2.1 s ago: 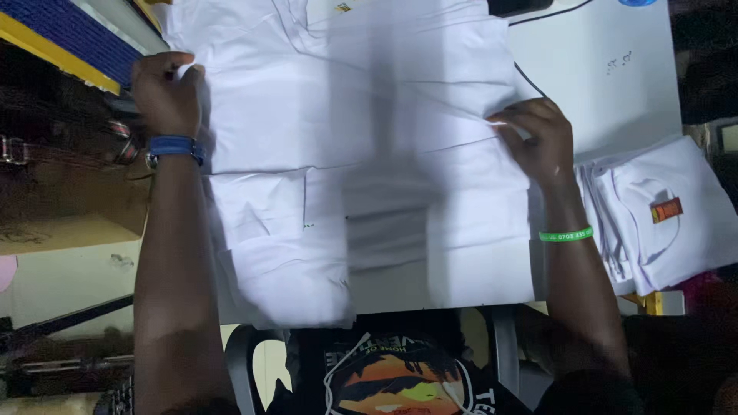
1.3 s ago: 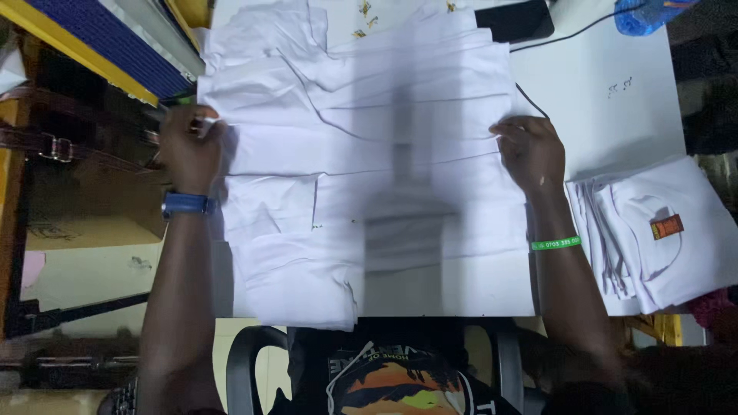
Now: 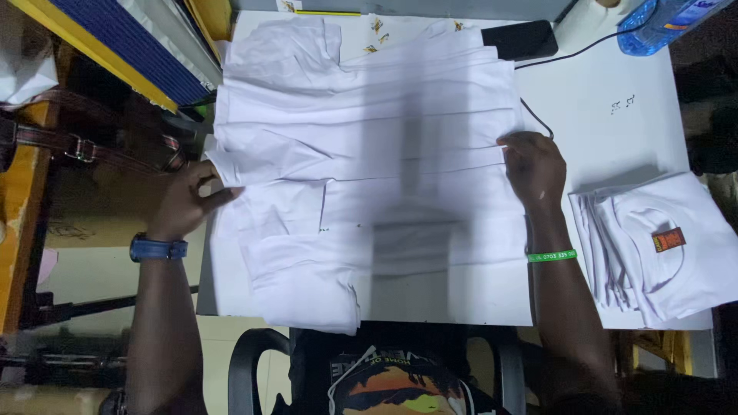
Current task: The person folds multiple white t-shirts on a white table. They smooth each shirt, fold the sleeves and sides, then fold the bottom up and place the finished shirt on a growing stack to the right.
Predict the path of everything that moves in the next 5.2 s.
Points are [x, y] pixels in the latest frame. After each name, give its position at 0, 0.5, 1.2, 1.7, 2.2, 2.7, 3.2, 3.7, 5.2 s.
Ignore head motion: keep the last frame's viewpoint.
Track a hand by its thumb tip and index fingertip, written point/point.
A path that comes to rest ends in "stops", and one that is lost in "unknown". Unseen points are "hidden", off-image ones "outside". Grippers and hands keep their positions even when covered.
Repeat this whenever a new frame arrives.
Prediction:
white t-shirt: [375, 171] [377, 170] [381, 176] [383, 174] [383, 174] [389, 171] [380, 174] [330, 178] [407, 175]
left hand: [244, 189]/[235, 182] [254, 161]/[240, 147] [243, 146]/[234, 143] [236, 141]/[226, 136] [343, 158]/[349, 143] [536, 209]/[532, 210] [513, 195]/[518, 193] [350, 216]/[336, 206] [488, 221]/[491, 218]
right hand: [510, 150]/[498, 142] [505, 156]/[500, 143] [288, 162]/[296, 148] [315, 160]/[320, 152] [499, 122]/[504, 103] [507, 121]/[510, 107] [499, 99]/[524, 105] [344, 126]/[340, 121] [489, 126]/[497, 102]

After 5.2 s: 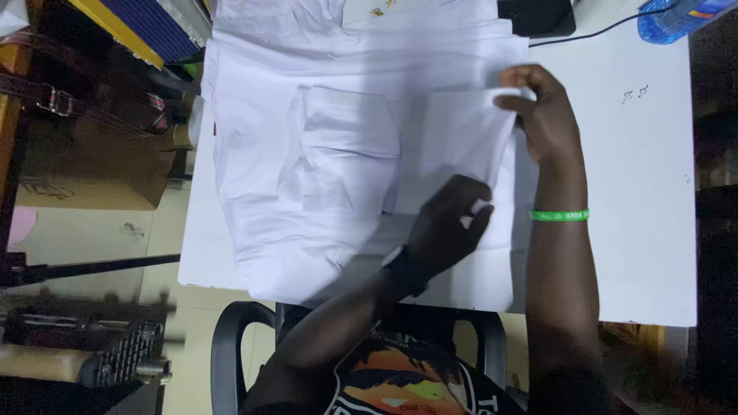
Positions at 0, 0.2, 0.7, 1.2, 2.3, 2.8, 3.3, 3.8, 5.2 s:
white t-shirt: [404, 150] [374, 145] [336, 161] [343, 159] [404, 165] [462, 171] [626, 248] [635, 253] [635, 253]
white t-shirt: hidden hidden [408, 117] [408, 117] [408, 117] [408, 117] [408, 117] [431, 166] [391, 152]
left hand: [486, 205]/[488, 201] [399, 195]/[383, 183] [278, 198]/[259, 194] [309, 194]/[284, 195] [379, 136]/[342, 122] [449, 129]/[430, 92] [538, 234]/[549, 204] [393, 247]/[395, 241] [246, 165]/[231, 150]
right hand: [495, 104]/[506, 78] [425, 71]/[424, 57] [300, 102]/[287, 91] [316, 114]/[318, 96] [439, 137]/[476, 110] [520, 168]/[546, 134] [654, 278]/[686, 275] [465, 268]/[469, 246] [528, 168]/[550, 137]

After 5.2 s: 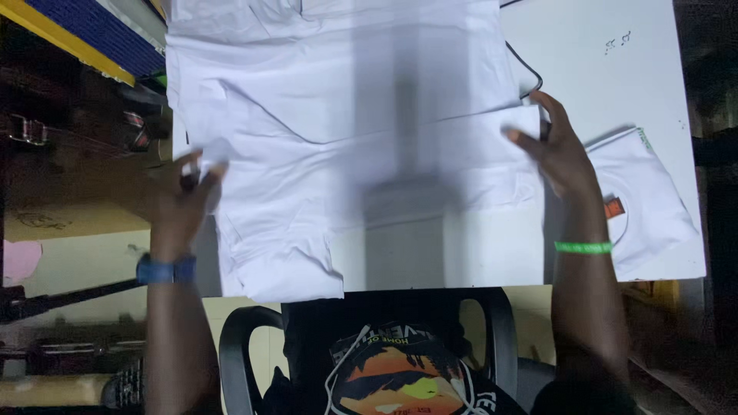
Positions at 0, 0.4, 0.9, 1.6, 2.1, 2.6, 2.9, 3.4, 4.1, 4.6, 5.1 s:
white t-shirt: [357, 133] [357, 133] [354, 136] [351, 125] [325, 122] [343, 125] [343, 127] [348, 124] [352, 125] [339, 126] [342, 124]
left hand: [220, 167]/[204, 153] [201, 196]/[193, 188] [216, 224]/[206, 194] [219, 139]/[201, 127] [197, 187]/[198, 175] [203, 200]/[191, 176] [195, 183]/[212, 211] [210, 181]/[210, 179] [234, 194]/[208, 175] [198, 107]/[172, 99] [192, 34]/[178, 40]
right hand: [509, 132]/[530, 96] [525, 142]/[543, 105] [523, 163]/[531, 122] [274, 120]/[276, 116] [291, 169]/[283, 170] [306, 180]/[303, 171] [305, 190]/[297, 186] [305, 189]/[299, 186] [308, 192]/[306, 190] [436, 48]/[426, 30] [464, 28]/[463, 15]

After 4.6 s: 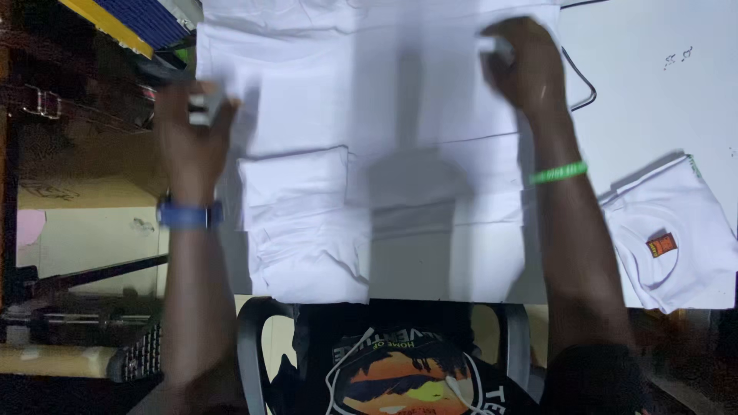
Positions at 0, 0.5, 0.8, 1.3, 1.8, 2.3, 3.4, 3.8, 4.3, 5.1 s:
white t-shirt: [375, 127] [376, 123] [384, 131] [393, 142] [393, 142] [399, 149] [401, 145] [388, 143] [394, 151] [356, 147]
left hand: [234, 101]/[208, 91] [229, 19]/[214, 25] [224, 112]/[200, 92] [236, 147]/[234, 118] [239, 136]/[231, 127] [238, 114]/[233, 102] [245, 137]/[220, 114] [387, 149]/[381, 129] [579, 185]/[582, 182] [405, 179]/[397, 175]
right hand: [489, 54]/[481, 34] [517, 32]/[519, 19] [548, 88]/[549, 79] [552, 113]/[544, 107] [550, 121]/[545, 112] [333, 118]/[337, 102] [337, 131]/[338, 124] [521, 82]/[534, 58] [553, 87]/[567, 74] [417, 64]/[412, 41]

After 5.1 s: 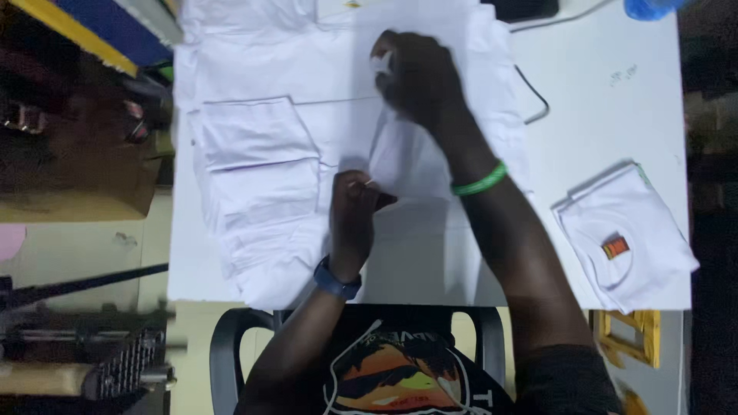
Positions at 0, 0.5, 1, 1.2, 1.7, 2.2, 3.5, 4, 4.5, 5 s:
white t-shirt: [329, 156] [309, 161] [315, 160] [325, 156] [330, 159] [385, 163] [315, 171] [309, 167] [378, 193] [372, 193]
left hand: [375, 185]/[367, 181] [326, 217]/[316, 195] [346, 217]/[347, 195] [349, 218]/[347, 212] [444, 205]/[437, 194] [485, 219]/[496, 215] [273, 220]/[259, 221] [269, 203]/[252, 204] [345, 261]/[349, 261] [366, 188]/[335, 155]
right hand: [383, 79]/[378, 58] [313, 108]/[311, 107] [370, 91]/[370, 77] [401, 104]/[405, 84] [410, 100]/[413, 92] [477, 106]/[479, 91] [276, 115]/[279, 106] [276, 93]/[276, 81] [436, 230]/[428, 220] [373, 194]/[382, 149]

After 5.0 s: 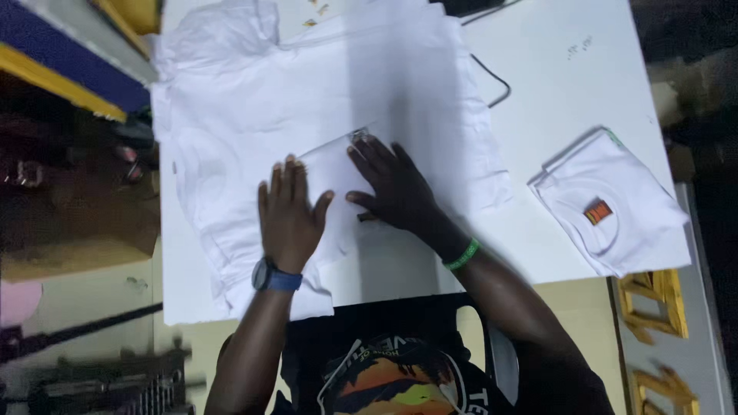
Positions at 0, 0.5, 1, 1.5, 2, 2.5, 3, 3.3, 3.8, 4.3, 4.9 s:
white t-shirt: [346, 196] [337, 190] [471, 200] [615, 201] stops
white t-shirt: [317, 115] [317, 115] [317, 115] [317, 115] [317, 115] [325, 139] [297, 139] [302, 136] [303, 158] [327, 164] [329, 159]
left hand: [335, 190]/[301, 163] [309, 174]/[282, 165] [500, 178]/[490, 142] [572, 174]/[576, 142] [373, 241]/[368, 215] [366, 245]/[361, 225] [300, 200]/[298, 187] [304, 237]/[301, 204] [179, 340]/[184, 310] [164, 225]/[165, 224] [223, 273]/[210, 261]
right hand: [347, 197]/[349, 152] [370, 158]/[380, 139] [521, 187]/[553, 162] [642, 218]/[694, 219] [442, 236]/[436, 206] [428, 199]/[426, 196] [383, 220]/[381, 168] [445, 167]/[442, 159] [524, 198]/[510, 198] [505, 148]/[511, 136] [491, 168]/[506, 127]

